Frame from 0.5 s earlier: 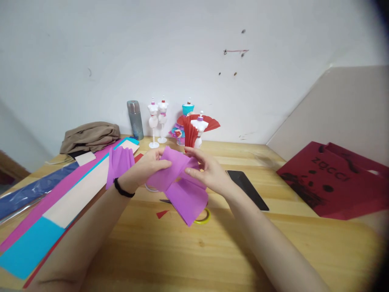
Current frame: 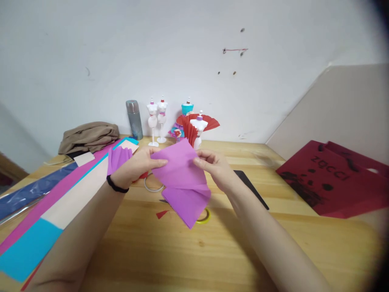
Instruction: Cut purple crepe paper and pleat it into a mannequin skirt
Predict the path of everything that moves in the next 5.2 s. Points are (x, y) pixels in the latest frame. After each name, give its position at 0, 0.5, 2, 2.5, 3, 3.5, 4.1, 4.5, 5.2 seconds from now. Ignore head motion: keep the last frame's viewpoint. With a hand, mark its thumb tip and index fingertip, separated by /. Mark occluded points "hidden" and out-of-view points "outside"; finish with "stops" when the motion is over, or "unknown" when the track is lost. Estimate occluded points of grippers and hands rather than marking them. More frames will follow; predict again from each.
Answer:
left hand: (173, 164)/(173, 163) (172, 158)/(170, 160) (174, 163)/(172, 166) (171, 154)/(171, 157) (167, 152)/(172, 153) (169, 153)/(170, 146) (168, 150)/(166, 148) (168, 158)/(168, 159) (170, 162)/(170, 161)
right hand: (190, 160)/(190, 159) (192, 156)/(192, 158) (187, 167)/(186, 163) (193, 156)/(193, 157) (201, 157)/(196, 155) (190, 160)/(190, 152) (192, 160)/(193, 159) (194, 158)/(194, 159) (195, 158)/(197, 161)

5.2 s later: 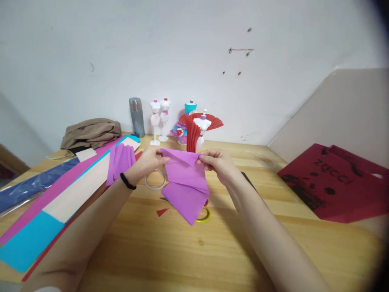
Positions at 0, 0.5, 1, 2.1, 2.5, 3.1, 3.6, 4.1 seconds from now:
purple crepe paper sheet: (186, 182) (186, 182) (186, 183) (185, 183) (185, 183) (188, 171) (187, 177) (187, 180)
left hand: (173, 160)/(172, 159) (174, 153)/(175, 148) (174, 154)/(171, 158) (173, 152)/(170, 156) (174, 150)/(171, 155) (177, 160)/(178, 159) (173, 153)/(174, 154) (168, 143)/(174, 147)
right hand: (198, 157)/(199, 160) (197, 158)/(198, 161) (198, 158)/(197, 160) (197, 159)/(198, 160) (197, 165)/(189, 157) (205, 149)/(205, 148) (207, 153)/(205, 150) (211, 151)/(205, 155)

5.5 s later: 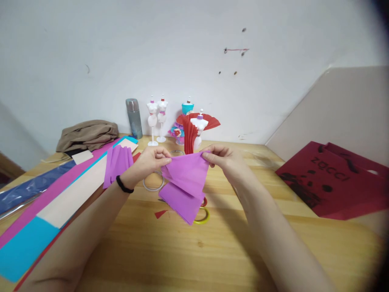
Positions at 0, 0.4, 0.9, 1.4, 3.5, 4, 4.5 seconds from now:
purple crepe paper sheet: (184, 184) (184, 184) (184, 184) (183, 198) (166, 215) stops
mini mannequin with red pleated paper: (197, 131) (197, 131) (197, 131) (197, 131) (198, 133) (198, 134) (208, 131)
left hand: (173, 162)/(170, 162) (169, 160)/(170, 160) (169, 160)/(169, 158) (167, 179)/(170, 178) unknown
right hand: (200, 154)/(202, 157) (201, 154)/(202, 155) (203, 152)/(202, 154) (205, 151)/(208, 152) (185, 165)/(187, 167) (185, 165)/(186, 167) (192, 164)/(191, 163)

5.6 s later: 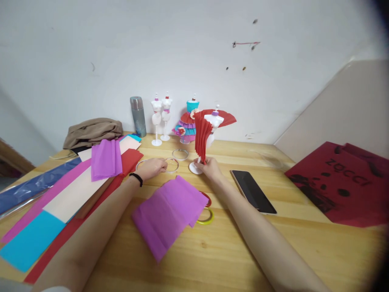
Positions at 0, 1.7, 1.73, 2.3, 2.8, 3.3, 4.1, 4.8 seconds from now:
mini mannequin with red pleated paper: hidden (174, 136) (174, 136) (170, 140) (169, 142) (169, 144) (183, 145) (188, 146)

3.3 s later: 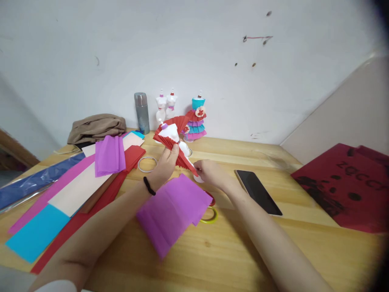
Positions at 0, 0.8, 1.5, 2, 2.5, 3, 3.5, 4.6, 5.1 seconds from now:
mini mannequin with red pleated paper: (174, 141) (190, 142) (194, 143) (198, 141) (194, 144) (193, 145) stops
left hand: (177, 145)/(181, 145) (193, 150)/(196, 155) (200, 154)/(201, 147) (191, 148)/(192, 143) (181, 132)/(182, 137) (178, 132)/(177, 138) (177, 131)/(181, 138) (190, 151)/(186, 133) (186, 149)/(187, 134)
right hand: (199, 173)/(198, 178) (203, 152)/(196, 144) (196, 157)/(191, 149) (200, 153)/(196, 147) (197, 156)/(193, 149) (196, 157)/(192, 152) stops

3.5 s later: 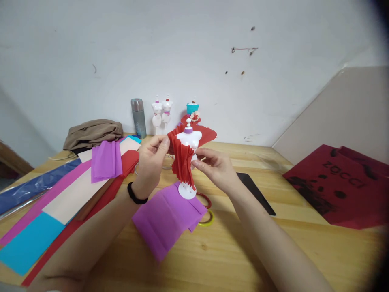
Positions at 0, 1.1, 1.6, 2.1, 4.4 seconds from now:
left hand: (171, 136)/(175, 143) (184, 155)/(180, 138) (180, 153)/(181, 139) (181, 153)/(183, 140) (178, 154)/(187, 157)

